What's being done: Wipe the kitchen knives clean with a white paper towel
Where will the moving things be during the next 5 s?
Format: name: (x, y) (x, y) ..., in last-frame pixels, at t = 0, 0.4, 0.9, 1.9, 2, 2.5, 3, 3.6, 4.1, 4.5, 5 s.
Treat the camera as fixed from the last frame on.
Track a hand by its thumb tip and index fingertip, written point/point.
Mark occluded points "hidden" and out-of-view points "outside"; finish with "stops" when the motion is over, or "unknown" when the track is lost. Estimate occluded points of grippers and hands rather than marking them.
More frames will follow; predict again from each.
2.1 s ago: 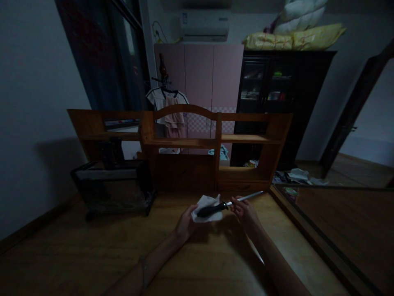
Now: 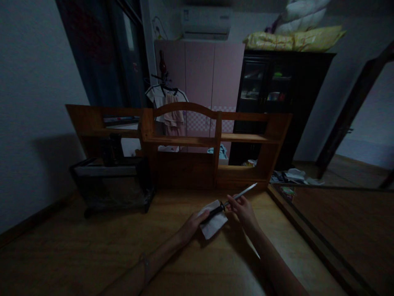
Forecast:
white paper towel: (212, 220) (211, 220) (205, 214) (209, 219) stops
left hand: (210, 210)/(217, 209) (209, 210)/(215, 208) (200, 205)/(206, 203) (206, 207)/(213, 207) (206, 207)/(212, 208) (205, 208)/(212, 210) (205, 207)/(211, 209) (204, 206)/(211, 209) (205, 207)/(212, 209) (202, 206)/(207, 207) (204, 207)/(210, 210)

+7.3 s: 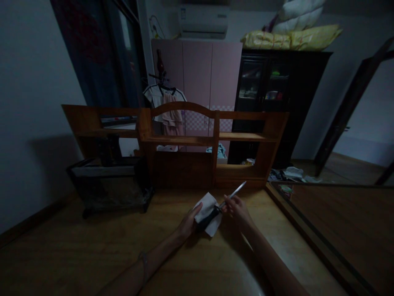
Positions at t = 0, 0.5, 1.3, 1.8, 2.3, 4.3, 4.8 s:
black-handled honing steel: (222, 206) (226, 203) (225, 204) (233, 201) (227, 204) (229, 203) (225, 201)
left hand: (204, 203)/(213, 205) (204, 208)/(210, 207) (204, 207)/(211, 206) (199, 203)/(204, 202) (203, 205)/(209, 205) (198, 206)/(201, 206) (200, 203)/(206, 203)
right hand: (227, 196)/(227, 200) (233, 194)/(232, 198) (232, 195)/(232, 198) (238, 193)/(239, 198) (233, 194)/(234, 199) (234, 193)/(235, 198) (232, 193)/(233, 196)

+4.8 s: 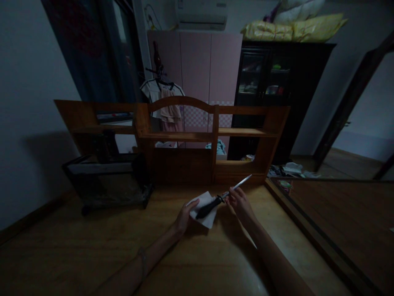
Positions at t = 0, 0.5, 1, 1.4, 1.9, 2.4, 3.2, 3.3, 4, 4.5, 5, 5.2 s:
black-handled honing steel: (224, 197) (226, 196) (225, 197) (231, 194) (224, 198) (228, 198) (236, 193) (236, 193) (235, 194) (225, 198) stops
white paper towel: (204, 209) (200, 206) (205, 207) (200, 207) (207, 206) (210, 208) (201, 202) (200, 202) (194, 199) (202, 214) (210, 208) (210, 207)
left hand: (199, 199)/(205, 198) (196, 196)/(200, 196) (200, 201)/(204, 200) (195, 198)/(197, 198) (202, 200)/(209, 199) (206, 205)/(216, 203) (197, 199)/(200, 197) (196, 198)/(201, 197) (189, 195)/(192, 193) (194, 192)/(212, 200) (214, 214)/(213, 201) (212, 213)/(216, 203)
right hand: (232, 189)/(232, 192) (234, 188)/(233, 191) (232, 189)/(233, 193) (238, 188)/(239, 192) (229, 190)/(231, 193) (233, 190)/(235, 192) (240, 188)/(244, 190) (241, 188)/(244, 190) (240, 188)/(244, 190) (231, 190)/(232, 190) stops

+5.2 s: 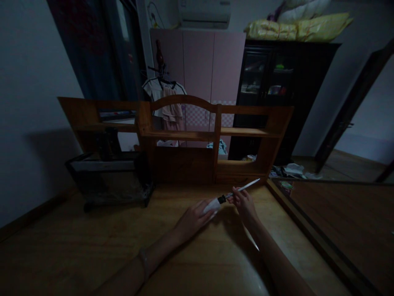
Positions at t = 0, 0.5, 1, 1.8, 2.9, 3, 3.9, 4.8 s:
black-handled honing steel: (229, 197) (227, 197) (224, 198) (228, 196) (235, 189) (234, 189) (232, 194) (227, 196)
white paper towel: (212, 206) (209, 211) (210, 214) (215, 203) (198, 203) (197, 202) (201, 201) (202, 202)
left hand: (213, 212)/(217, 202) (209, 205)/(211, 214) (211, 207)/(219, 206) (211, 211)/(216, 195) (198, 197)/(202, 201) (196, 196)/(200, 197) (196, 195)/(202, 193) (200, 197)/(209, 196)
right hand: (235, 189)/(236, 190) (231, 191)/(232, 191) (227, 193)/(228, 192) (229, 190)/(232, 191) (239, 187)/(240, 187) (240, 187)/(241, 187) (238, 190)/(240, 192) (233, 191)/(234, 190)

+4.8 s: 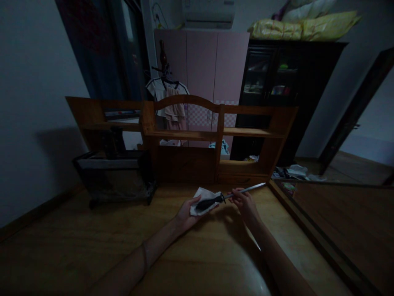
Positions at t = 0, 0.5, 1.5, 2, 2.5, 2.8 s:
black-handled honing steel: (230, 196) (240, 192) (230, 194) (240, 192) (243, 192) (231, 192)
right hand: (235, 191)/(236, 190) (244, 187)/(245, 188) (236, 189)/(237, 189) (246, 187)/(248, 189) (247, 187)/(250, 188) (238, 189)/(239, 187)

